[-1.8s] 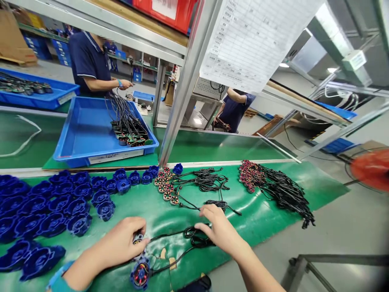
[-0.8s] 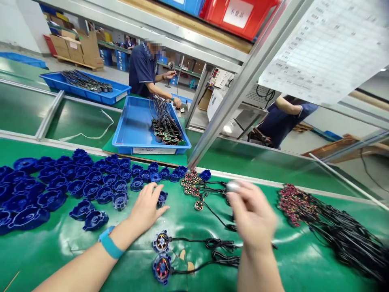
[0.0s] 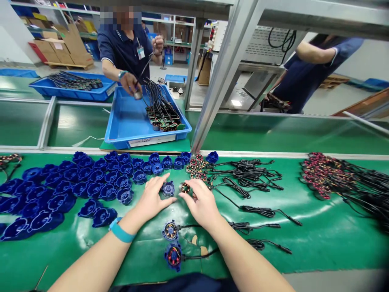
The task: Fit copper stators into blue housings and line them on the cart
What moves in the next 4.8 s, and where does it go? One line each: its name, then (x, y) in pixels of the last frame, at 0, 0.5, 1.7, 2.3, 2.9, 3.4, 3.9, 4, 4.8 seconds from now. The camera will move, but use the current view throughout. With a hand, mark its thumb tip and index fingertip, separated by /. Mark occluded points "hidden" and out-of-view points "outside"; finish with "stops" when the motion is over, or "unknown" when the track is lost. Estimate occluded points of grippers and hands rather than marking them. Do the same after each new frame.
blue plastic housing: (168, 189) (174, 193) (174, 193) (173, 193) (176, 195) stops
copper stator with black cable: (185, 187) (178, 193) (174, 193) (174, 193) (178, 193) (180, 198) (179, 196) stops
left hand: (174, 195)/(171, 177) (173, 200)/(179, 187) (174, 197)/(178, 191) (176, 203)/(174, 188) (177, 204)/(181, 198) (178, 204)/(183, 194) stops
right hand: (181, 194)/(181, 184) (176, 198)/(176, 189) (189, 194)/(186, 192) (188, 193)/(184, 191) (189, 189)/(184, 187) (187, 195)/(187, 195) (185, 190)/(187, 186) (183, 192)/(185, 187) (178, 197)/(179, 190)

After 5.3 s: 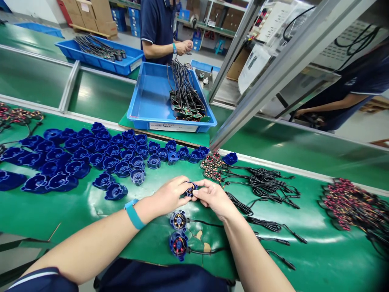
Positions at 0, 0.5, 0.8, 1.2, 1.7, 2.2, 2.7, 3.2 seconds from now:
blue plastic housing: (191, 191) (188, 190) (190, 193) (190, 195) (194, 190) (192, 188) (189, 200) (186, 216)
copper stator with black cable: (191, 191) (188, 190) (190, 192) (190, 195) (194, 190) (195, 188) (190, 200) (186, 216)
copper stator with black cable: (223, 189) (223, 189) (223, 189) (223, 189) (223, 189) (223, 189) (218, 190) (199, 184)
left hand: (191, 196)/(195, 189) (189, 196)/(194, 187) (189, 199)/(195, 190) (191, 200)/(196, 192) (190, 195)/(197, 187) (191, 193)/(196, 186) (190, 211)/(189, 198) (190, 198)/(186, 194)
right hand: (193, 191)/(193, 186) (190, 189)/(193, 189) (195, 189)/(197, 192) (196, 193)/(196, 193) (233, 206)/(228, 200) (250, 209)/(242, 210) (219, 196)/(215, 185) (200, 189)/(199, 181)

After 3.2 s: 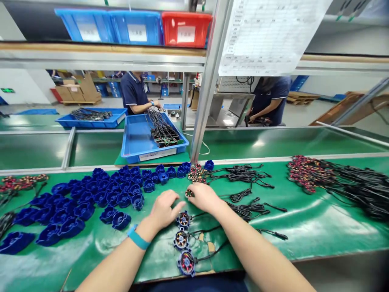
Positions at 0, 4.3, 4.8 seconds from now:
right hand: (191, 197)/(189, 191) (183, 196)/(187, 191) (184, 195)/(187, 190)

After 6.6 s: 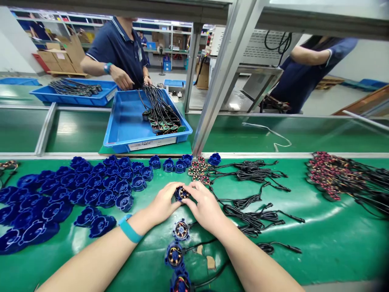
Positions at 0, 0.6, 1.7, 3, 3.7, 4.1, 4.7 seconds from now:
left hand: (183, 201)/(185, 186) (183, 202)/(182, 183) (186, 211)/(183, 195) (187, 206)/(183, 196) (187, 206)/(182, 199) (189, 209)/(183, 197) (188, 206)/(188, 197)
right hand: (184, 198)/(180, 188) (184, 197)/(182, 187) (195, 192)/(192, 190) (186, 200)/(184, 204) (188, 204)/(183, 201) (187, 205)/(183, 203) (189, 196)/(186, 197)

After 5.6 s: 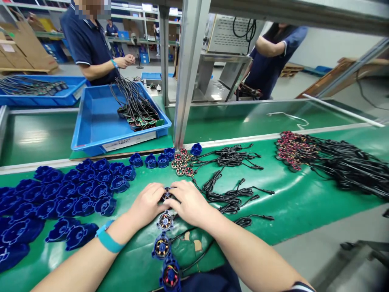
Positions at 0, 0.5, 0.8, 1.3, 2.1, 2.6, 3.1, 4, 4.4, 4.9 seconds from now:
blue plastic housing: (167, 195) (166, 197) (166, 203) (167, 203) (167, 203) (188, 185) (174, 210) stops
copper stator with black cable: (167, 195) (166, 196) (166, 203) (167, 202) (167, 202) (170, 205) (174, 209) (174, 212) stops
blue plastic housing: (163, 161) (163, 161) (163, 161) (160, 160) (156, 181) (154, 181) (154, 181) (158, 178) (161, 182) (162, 186)
copper stator with black cable: (190, 172) (190, 172) (189, 172) (172, 187) (379, 89) outside (290, 68) (170, 189) (170, 178) (165, 184)
left hand: (172, 203)/(168, 196) (168, 205)/(169, 190) (168, 205)/(168, 199) (164, 170)/(165, 164) (165, 181)/(165, 170) (194, 193)/(196, 186) (174, 199)/(171, 186) (167, 184)/(160, 170) (164, 188)/(161, 171) (164, 192)/(166, 179)
right hand: (166, 198)/(170, 192) (191, 186)/(197, 185) (189, 182)/(193, 177) (175, 192)/(176, 189) (347, 105)/(340, 113) outside (217, 120)/(228, 98) (169, 196)/(170, 188) (169, 183)/(169, 176) (166, 188)/(163, 182)

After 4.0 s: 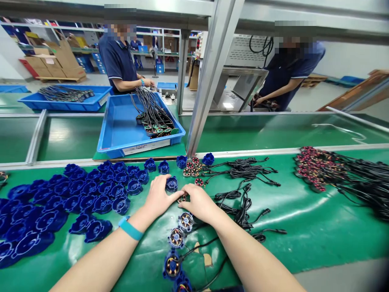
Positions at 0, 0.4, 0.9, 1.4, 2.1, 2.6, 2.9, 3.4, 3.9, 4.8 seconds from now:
blue plastic housing: (171, 184) (174, 189) (175, 193) (176, 191) (177, 196) (177, 195) (178, 195) (176, 194) (175, 195) (177, 198)
copper stator with black cable: (182, 197) (184, 186) (179, 191) (176, 190) (177, 195) (178, 195) (179, 195) (177, 194) (176, 194) (178, 197)
left hand: (180, 192)/(173, 177) (176, 195)/(175, 178) (176, 199)/(179, 186) (175, 196)/(178, 190) (178, 203)/(183, 196) (181, 203)/(180, 191) (181, 204)/(180, 192) (180, 202)/(179, 192) (180, 200)/(180, 193) (182, 205)/(179, 195)
right hand: (181, 204)/(182, 196) (182, 191)/(183, 183) (179, 195)/(176, 189) (190, 193)/(189, 195) (189, 188)/(187, 185) (185, 191)/(184, 187) (186, 189)/(186, 185) (179, 193)/(181, 185) (177, 193)/(180, 187) (178, 195)/(183, 194)

